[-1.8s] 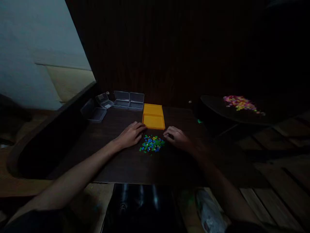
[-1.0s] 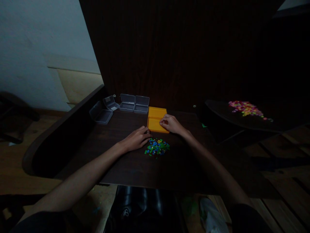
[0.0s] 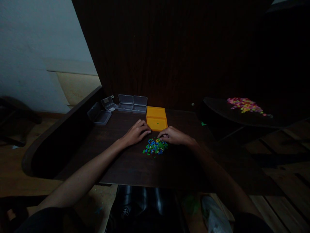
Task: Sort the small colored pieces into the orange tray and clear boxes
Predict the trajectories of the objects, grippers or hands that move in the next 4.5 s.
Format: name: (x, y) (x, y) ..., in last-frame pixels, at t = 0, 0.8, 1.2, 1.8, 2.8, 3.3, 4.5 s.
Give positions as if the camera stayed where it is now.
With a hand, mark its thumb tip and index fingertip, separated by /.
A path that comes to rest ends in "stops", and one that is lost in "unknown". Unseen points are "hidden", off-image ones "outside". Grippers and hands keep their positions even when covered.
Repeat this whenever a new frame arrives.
small green piece: (150, 131) (153, 120) (153, 123) stops
left hand: (151, 132)/(151, 132) (153, 120)/(154, 120) (149, 141)/(151, 141) (147, 141)/(150, 142) (151, 123)/(152, 124) (149, 122)/(150, 124) (147, 130)/(152, 131)
right hand: (162, 140)/(157, 140) (162, 140)/(158, 140) (161, 140)/(159, 140) (161, 139)/(160, 139) (162, 126)/(159, 125) (156, 138)/(154, 139) (161, 123)/(157, 123)

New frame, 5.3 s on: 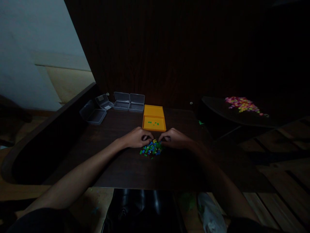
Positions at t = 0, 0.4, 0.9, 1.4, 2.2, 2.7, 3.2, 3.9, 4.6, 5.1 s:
oblong green piece: hidden hidden hidden (161, 139) (158, 132) (156, 133) (155, 129) (149, 125) stops
left hand: (150, 141)/(154, 141) (154, 143)/(158, 144) (152, 144)/(156, 145) (149, 127)/(150, 128) (147, 125)/(148, 123) (157, 137)/(156, 135) (152, 129)/(153, 129) (147, 125)/(149, 123) (141, 121)/(147, 121) (145, 124)/(149, 125)
right hand: (163, 144)/(159, 143) (161, 145)/(159, 146) (160, 146)/(158, 146) (160, 141)/(160, 142) (160, 133)/(160, 133) (158, 134)/(159, 134) (158, 132)/(161, 133) (158, 139)/(157, 140) (163, 141)/(161, 143) (163, 142)/(161, 143)

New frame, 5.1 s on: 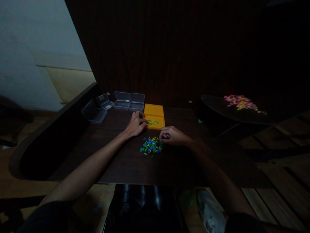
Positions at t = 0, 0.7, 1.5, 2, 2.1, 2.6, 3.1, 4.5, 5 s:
left hand: (145, 123)/(149, 124) (146, 126)/(148, 123) (155, 143)/(159, 143) (155, 143)/(158, 143) (156, 143)/(159, 143) (155, 143)/(158, 143) (155, 143)/(158, 143) (145, 120)/(147, 119) (145, 121)/(147, 121)
right hand: (163, 140)/(161, 141) (163, 140)/(161, 142) (164, 141)/(160, 141) (163, 127)/(161, 127) (162, 124)/(161, 124) (164, 123)/(161, 122) (163, 122)/(162, 122) (163, 132)/(163, 133) (159, 123)/(159, 125)

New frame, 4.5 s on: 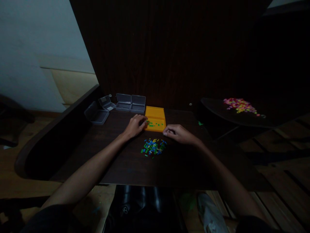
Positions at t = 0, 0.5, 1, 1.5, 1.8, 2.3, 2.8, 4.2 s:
left hand: (146, 122)/(148, 121) (146, 123)/(148, 123) (152, 126)/(154, 126) (149, 124)/(151, 121) (145, 123)/(149, 121) (146, 139)/(147, 138) (145, 146)/(144, 145) (140, 142)/(142, 142)
right hand: (164, 133)/(164, 135) (160, 125)/(160, 127) (155, 124)/(153, 124) (155, 124)/(154, 124) (155, 123)/(154, 124) (156, 133)/(153, 133) (157, 145)/(155, 145) (162, 122)/(161, 122)

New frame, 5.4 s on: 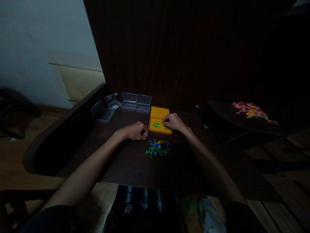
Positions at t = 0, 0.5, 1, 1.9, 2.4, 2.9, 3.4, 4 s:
tiny green bead: hidden hidden (151, 126) (153, 121) stops
left hand: (144, 138)/(145, 139) (143, 137)/(145, 138) (149, 126)/(149, 127) (150, 120)/(152, 121) (149, 117)/(153, 118) (150, 130)/(154, 131) (148, 131)/(151, 132) (147, 131)/(151, 132)
right hand: (165, 122)/(162, 123) (171, 127)/(167, 128) (172, 149)/(171, 148) (173, 150)/(171, 149) (173, 150)/(170, 150) (173, 150)/(171, 150) (173, 147)/(171, 147) (173, 150)/(171, 150)

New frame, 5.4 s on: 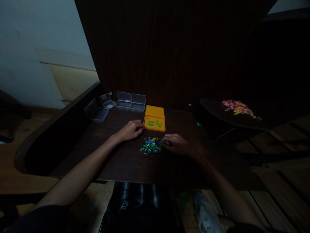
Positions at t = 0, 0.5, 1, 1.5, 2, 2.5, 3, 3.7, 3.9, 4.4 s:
right hand: (164, 145)/(162, 145) (163, 144)/(163, 145) (168, 145)/(168, 145) (168, 147)/(167, 148) (169, 146)/(166, 145) stops

